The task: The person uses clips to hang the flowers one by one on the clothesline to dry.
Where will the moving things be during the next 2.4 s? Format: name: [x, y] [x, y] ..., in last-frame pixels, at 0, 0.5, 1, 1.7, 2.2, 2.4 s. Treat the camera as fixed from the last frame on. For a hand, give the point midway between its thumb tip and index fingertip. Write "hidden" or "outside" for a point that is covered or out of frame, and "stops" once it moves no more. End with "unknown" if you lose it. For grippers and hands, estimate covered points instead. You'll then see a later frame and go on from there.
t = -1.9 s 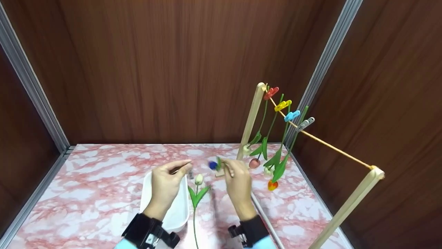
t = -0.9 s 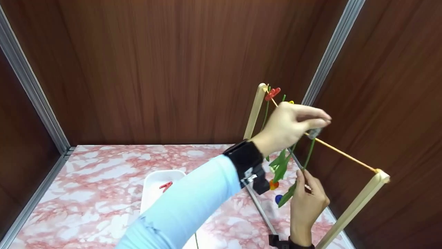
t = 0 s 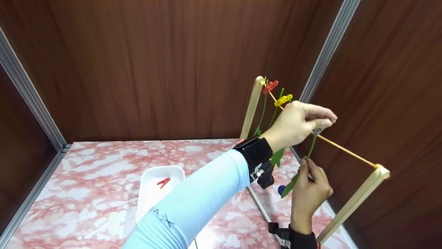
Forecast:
left hand: [338, 121] [336, 124] [335, 125] [335, 126] [331, 128] [330, 128]

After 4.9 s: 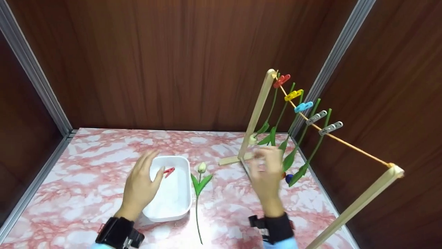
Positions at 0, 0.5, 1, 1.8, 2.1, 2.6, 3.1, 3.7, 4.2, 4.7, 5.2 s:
red clothespin: [168, 172] [168, 172] [170, 170] [171, 178] [173, 181] [173, 177] [190, 181] [197, 178] [198, 174] [193, 171] [192, 172]
left hand: [165, 156] [175, 175] [174, 170] [168, 175] [172, 179] [176, 176] [193, 179] [198, 169] [202, 169] [200, 168] [198, 168]
right hand: [259, 153] [207, 177] [199, 188] [200, 193] [202, 191] [206, 186] [199, 179] stops

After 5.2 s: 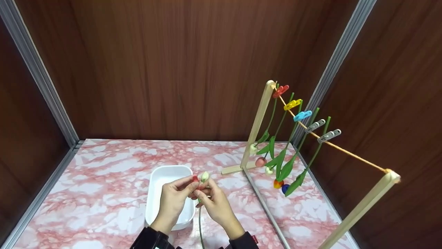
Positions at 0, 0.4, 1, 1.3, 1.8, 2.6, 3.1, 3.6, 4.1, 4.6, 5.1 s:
white tulip: [200, 209] [200, 209] [200, 209] [200, 209] [204, 207] [224, 204] [317, 185] [329, 181] [334, 178] [338, 179] [340, 178]
red clothespin: [195, 180] [197, 181] [191, 184] [187, 183] [188, 186] [201, 176] [286, 149] [352, 132] [351, 138] [353, 138] [354, 140]
left hand: [201, 176] [202, 177] [197, 174] [193, 173] [193, 176] [209, 166] [297, 140] [368, 126] [367, 131] [366, 131] [370, 136]
right hand: [199, 188] [198, 188] [202, 200] [210, 216] [208, 224] [231, 199] [319, 175] [332, 176] [337, 173] [340, 173] [342, 172]

